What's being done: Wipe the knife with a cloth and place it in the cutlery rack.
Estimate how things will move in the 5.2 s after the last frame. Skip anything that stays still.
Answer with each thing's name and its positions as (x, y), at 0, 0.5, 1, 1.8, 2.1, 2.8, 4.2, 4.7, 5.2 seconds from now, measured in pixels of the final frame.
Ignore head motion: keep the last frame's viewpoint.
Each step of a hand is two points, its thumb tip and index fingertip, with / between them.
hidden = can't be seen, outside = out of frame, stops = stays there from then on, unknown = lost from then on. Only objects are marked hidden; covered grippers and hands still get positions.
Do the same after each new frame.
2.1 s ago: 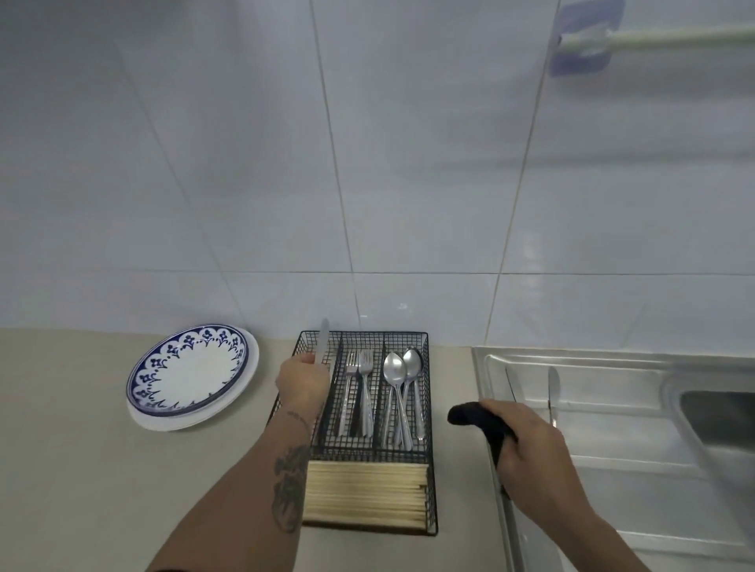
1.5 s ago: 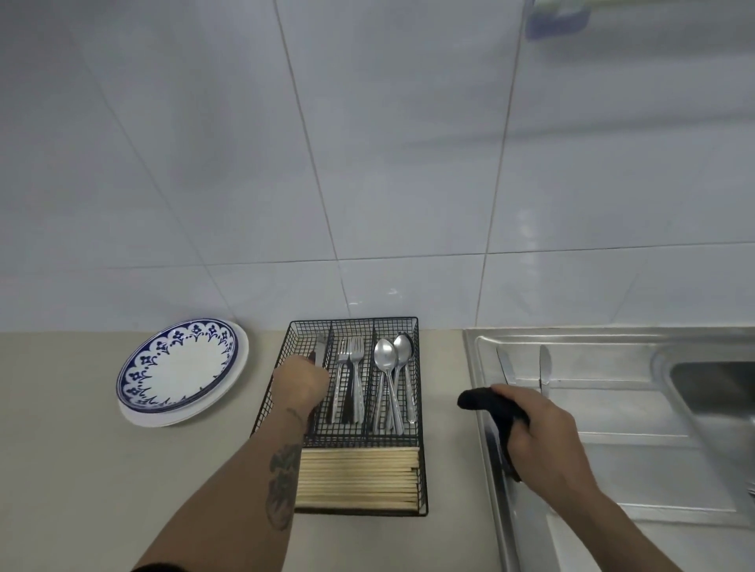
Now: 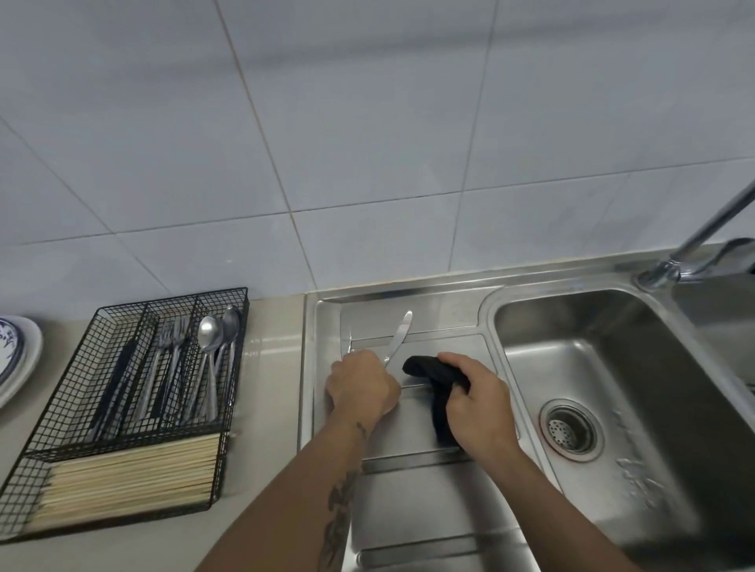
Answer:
black cloth: (439, 380) (451, 384) (455, 364) (383, 376) (320, 389) (268, 408) (291, 388) (270, 377) (300, 378)
steel table knife: (390, 351) (403, 361) (402, 377) (291, 438) (268, 422) (220, 397) (176, 387) (93, 373) (106, 373)
left hand: (379, 374)/(371, 371) (387, 377)/(383, 376) (389, 382)/(395, 387) (255, 448)/(292, 445) (249, 421)/(265, 439) (249, 407)/(239, 412) (158, 358)/(178, 368) (77, 381)/(90, 362) (90, 387)/(94, 368)
right hand: (459, 389)/(438, 354) (473, 397)/(452, 360) (479, 382)/(456, 341) (415, 412)/(368, 363) (350, 450)/(312, 390) (306, 440)/(266, 375) (322, 401)/(278, 362) (291, 383)/(268, 344) (324, 385)/(298, 352)

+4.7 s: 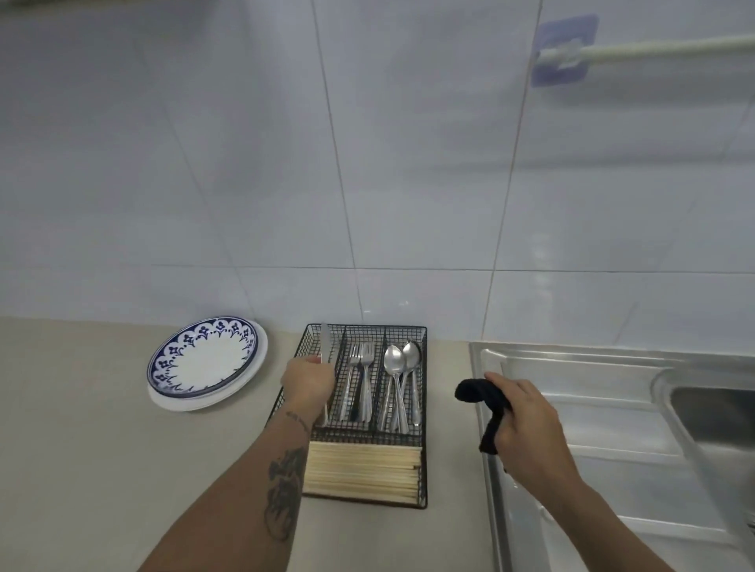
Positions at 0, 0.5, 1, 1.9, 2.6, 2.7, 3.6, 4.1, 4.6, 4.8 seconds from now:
black cloth: (487, 401) (502, 410) (560, 431) (642, 449) (640, 433) (591, 427) (558, 388) (579, 395) (536, 391) (526, 415)
steel table knife: (324, 372) (319, 375) (316, 385) stops
steel table knife: (513, 412) (513, 412) (513, 412) (518, 411) (549, 440) (550, 437) (505, 409) (519, 423) (482, 391) (458, 383)
left hand: (323, 374)/(327, 362) (318, 382)/(315, 369) (436, 393)/(446, 377) (529, 435)/(517, 414) (542, 448)/(544, 434) (551, 436)/(553, 430) (489, 415)/(510, 423) (513, 431)/(521, 442) (493, 401)/(493, 392) (468, 387)/(472, 381)
right hand: (507, 410)/(488, 372) (526, 420)/(501, 386) (583, 444)/(561, 404) (667, 463)/(640, 420) (669, 457)/(637, 409) (621, 459)/(594, 414) (567, 448)/(535, 393) (592, 438)/(578, 379) (566, 430)/(546, 370) (554, 458)/(516, 400)

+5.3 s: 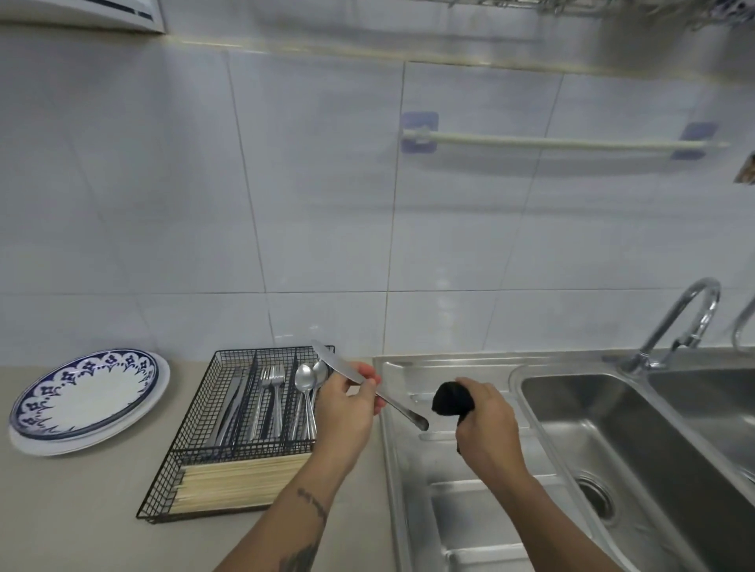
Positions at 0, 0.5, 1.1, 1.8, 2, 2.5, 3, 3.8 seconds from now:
black cloth: (453, 401) (404, 386) (387, 388) (365, 401) (368, 409) (405, 442) (508, 509) (536, 558)
steel table knife: (372, 388) (359, 383) (313, 378) (221, 396) (229, 400) (223, 407) stops
left hand: (369, 382)/(372, 379) (364, 376)/(366, 382) (304, 358)/(313, 369) (221, 395)/(227, 387) (229, 403)/(230, 395) (345, 409)/(352, 379) (494, 473)/(504, 475) outside/(501, 514)
right hand: (471, 416)/(450, 383) (425, 412)/(408, 367) (411, 402)/(392, 362) (386, 412)/(371, 383) (387, 420)/(373, 393) (420, 432)/(409, 414) (540, 501)/(530, 493) (561, 571)/(542, 509)

